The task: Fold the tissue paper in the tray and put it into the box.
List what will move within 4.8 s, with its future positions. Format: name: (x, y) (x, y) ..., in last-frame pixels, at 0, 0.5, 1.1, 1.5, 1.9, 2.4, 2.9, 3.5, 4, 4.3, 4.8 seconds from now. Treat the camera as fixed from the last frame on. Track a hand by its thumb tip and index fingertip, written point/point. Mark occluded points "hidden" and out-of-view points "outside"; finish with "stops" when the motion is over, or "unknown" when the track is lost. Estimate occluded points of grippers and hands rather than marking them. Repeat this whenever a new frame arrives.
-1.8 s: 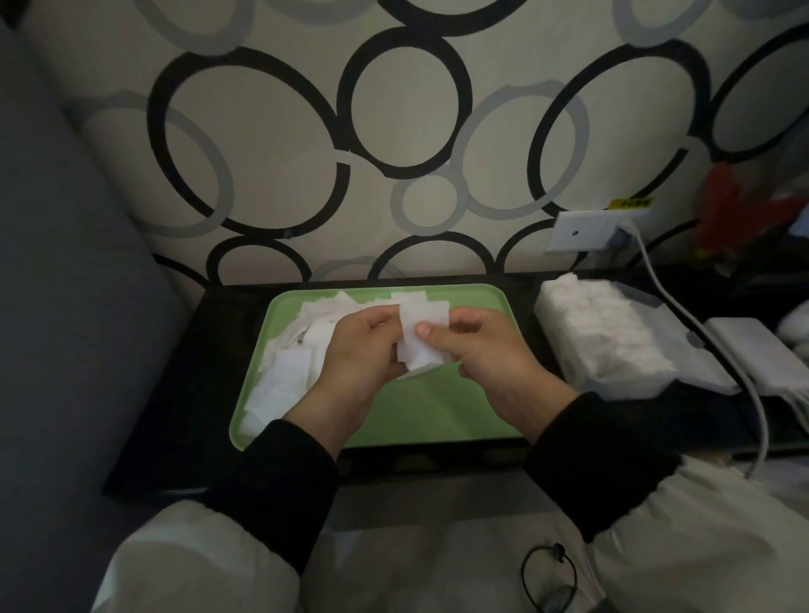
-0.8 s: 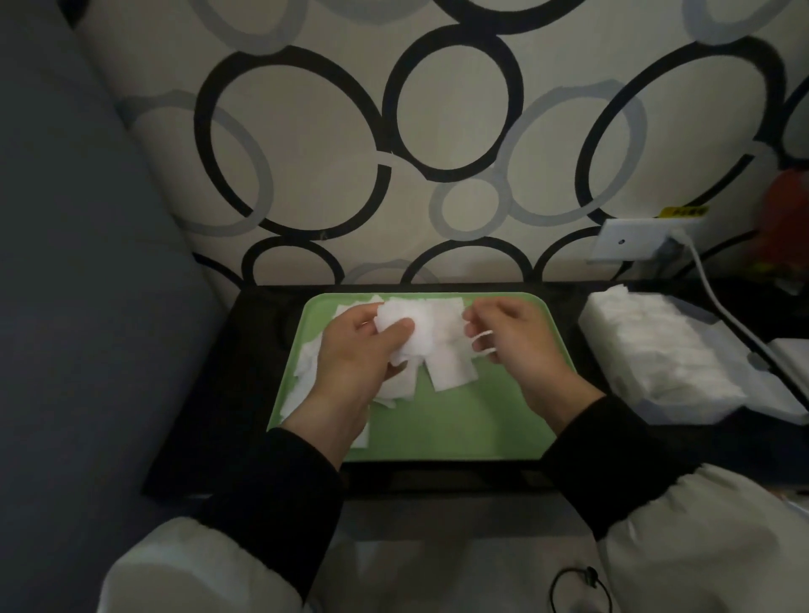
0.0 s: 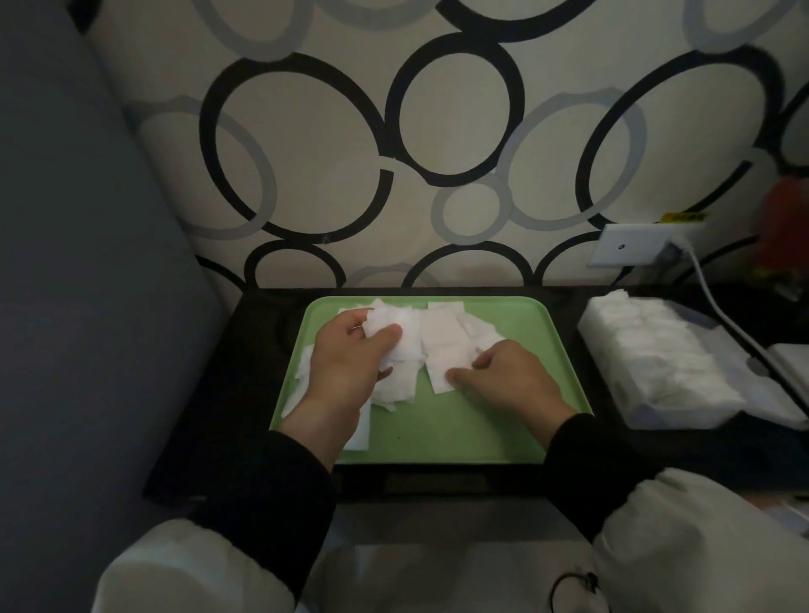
white tissue stack: (396, 332) (386, 329) (370, 330) (371, 331) (402, 343) (422, 345) (477, 359) (639, 344) (691, 355) (661, 375) (642, 376)
white tissue square: (445, 339) (445, 339) (425, 335) (434, 329) (475, 354) (493, 319) (491, 358) hidden hidden hidden hidden
left hand: (393, 322)/(384, 309) (386, 318)/(377, 305) (370, 319)/(364, 308) (372, 320)/(364, 309) (403, 328)/(393, 315) (423, 335)/(414, 326) (460, 333)/(478, 336) (598, 365)/(594, 354) (643, 383)/(614, 283) (640, 364)/(618, 285) (634, 356)/(622, 292)
right hand: (449, 371)/(475, 386) (427, 356)/(429, 323) (425, 355)/(430, 327) (444, 321)/(438, 327) (492, 332)/(488, 341) (490, 319)/(478, 307) (479, 362)/(488, 337) (646, 343)/(658, 340) (705, 362)/(698, 341) (676, 368)/(660, 363) (656, 376)/(641, 366)

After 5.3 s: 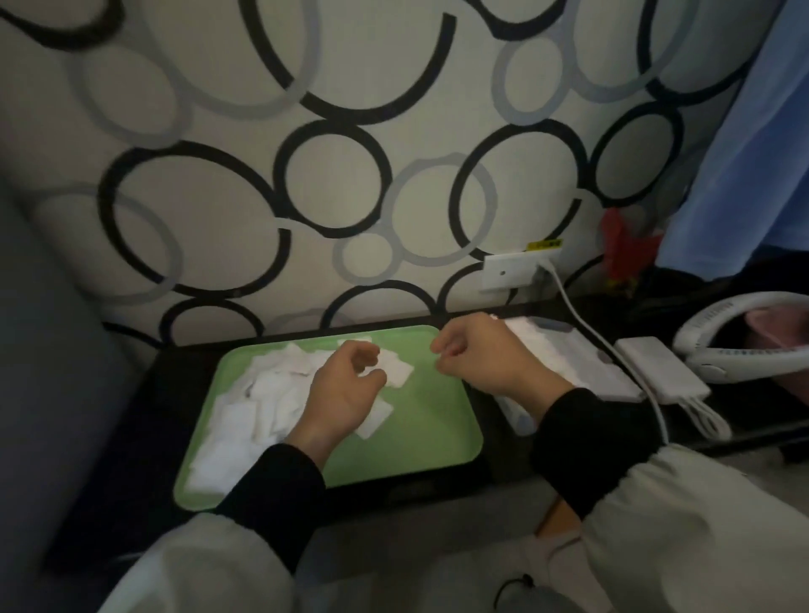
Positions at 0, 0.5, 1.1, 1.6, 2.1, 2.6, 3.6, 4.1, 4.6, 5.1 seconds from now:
white tissue stack: hidden (356, 395) (354, 398) (351, 396) (338, 392) (357, 403) (367, 395) (367, 398) (382, 403) (430, 399)
left hand: (380, 374)/(379, 354) (301, 407)/(300, 395) (331, 400)/(321, 384) (344, 391)/(331, 380) (328, 386)/(327, 377) (353, 391)/(359, 385) (352, 392)/(363, 379) (352, 389)/(364, 380) (373, 392)/(387, 384) (432, 405)/(434, 377)
right hand: (442, 362)/(434, 355) (362, 412)/(382, 397) (363, 417)/(371, 409) (360, 423)/(367, 406) (387, 386)/(388, 373) (360, 399)/(363, 388) (378, 369)/(374, 378) (369, 380)/(371, 378) (377, 389)/(387, 387) (429, 382)/(429, 355)

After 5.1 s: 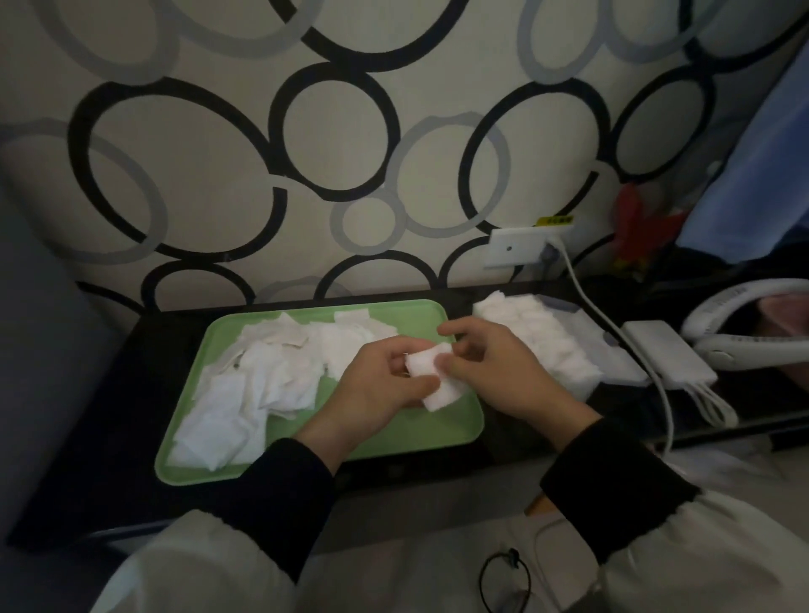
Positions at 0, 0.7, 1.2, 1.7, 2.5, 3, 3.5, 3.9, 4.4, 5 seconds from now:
white tissue stack: (436, 377) (546, 366) (537, 371) hidden hidden hidden hidden hidden hidden hidden
white tissue stack: hidden hidden hidden hidden hidden hidden (376, 343) (376, 344) (368, 351) (346, 351)
left hand: (438, 383)/(441, 353) (517, 367)/(516, 347) (497, 353)/(502, 342) (434, 348)/(444, 338) (336, 355)/(345, 344) (347, 359)/(358, 349) (357, 378)/(359, 358) (359, 381)/(360, 364) (373, 348)/(360, 328) (339, 347)/(334, 332)
right hand: (435, 358)/(435, 329) (545, 360)/(539, 351) (528, 373)/(528, 356) (480, 323)/(481, 327) (395, 354)/(392, 348) (387, 366)/(383, 353) (393, 377)/(403, 390) (386, 381)/(368, 358) (386, 355)/(384, 347) (390, 412)/(415, 403)

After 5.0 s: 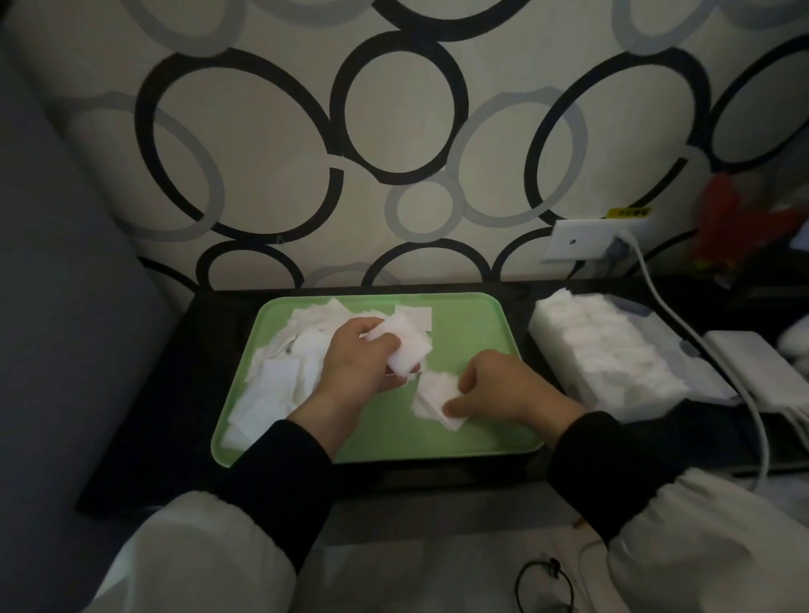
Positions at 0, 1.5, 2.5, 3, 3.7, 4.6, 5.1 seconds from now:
white tissue stack: (401, 344) (438, 352) (414, 357) (401, 351) (452, 358) (656, 335) (626, 379)
white tissue square: (431, 398) (431, 398) (435, 397) (456, 349) (457, 355) hidden hidden
left hand: (393, 339)/(388, 322) (424, 354)/(443, 340) (412, 352)/(415, 346) (400, 348)/(400, 332) (441, 348)/(451, 342) (579, 362)/(587, 354) (573, 367)/(590, 359)
right hand: (444, 411)/(470, 404) (454, 353)/(453, 358) (431, 396)/(443, 376) (460, 343)/(478, 321) (454, 354)/(476, 331) (655, 342)/(656, 336) (632, 378)/(607, 368)

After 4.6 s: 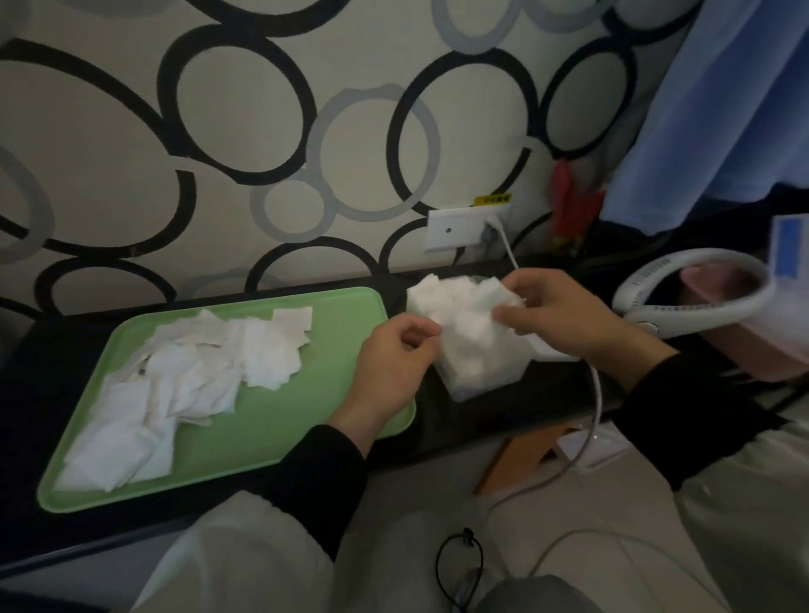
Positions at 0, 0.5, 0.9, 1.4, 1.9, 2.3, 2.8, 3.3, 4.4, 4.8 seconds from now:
white tissue stack: (490, 307) (476, 350) (467, 350) hidden hidden hidden hidden hidden hidden hidden
white tissue stack: hidden hidden hidden hidden (277, 345) (277, 345) (269, 344) (247, 357) (246, 346) (240, 348)
left hand: (436, 341)/(440, 332) (437, 346)/(450, 336) (433, 346)/(442, 336) (404, 340)/(414, 330) (232, 369)/(240, 361) (183, 368)/(197, 362) (179, 361)/(193, 360) (218, 359)/(214, 339) (198, 342)/(213, 339) (208, 347)/(214, 343)
right hand: (493, 313)/(493, 308) (483, 349)/(463, 343) (475, 356)/(457, 349) (460, 329)/(446, 333) (308, 345)/(293, 340) (260, 337)/(262, 309) (252, 334)/(243, 312) (226, 345)/(222, 319) (242, 351)/(244, 330) (238, 354)/(231, 328)

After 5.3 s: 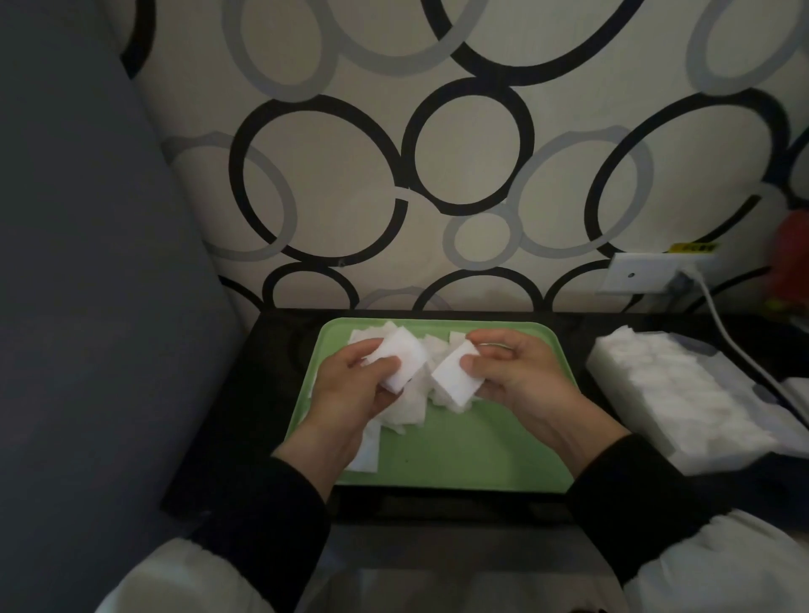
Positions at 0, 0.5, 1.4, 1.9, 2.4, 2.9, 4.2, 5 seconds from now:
white tissue stack: (398, 359) (443, 368) (422, 361) (423, 357) (428, 373) (491, 430) (678, 382) (684, 413)
white tissue square: hidden hidden (467, 343) (470, 344) (480, 380) (509, 423) hidden hidden
left hand: (397, 359)/(388, 338) (442, 372)/(449, 355) (417, 357)/(416, 343) (418, 353)/(421, 340) (427, 373)/(408, 356) (498, 430)/(491, 416) (645, 405)/(637, 397) (667, 408)/(641, 332)
right hand: (463, 365)/(463, 340) (447, 363)/(459, 341) (486, 327)/(480, 336) (472, 353)/(476, 344) (482, 387)/(506, 376) (511, 420)/(506, 388) (707, 384)/(706, 374) (721, 406)/(705, 396)

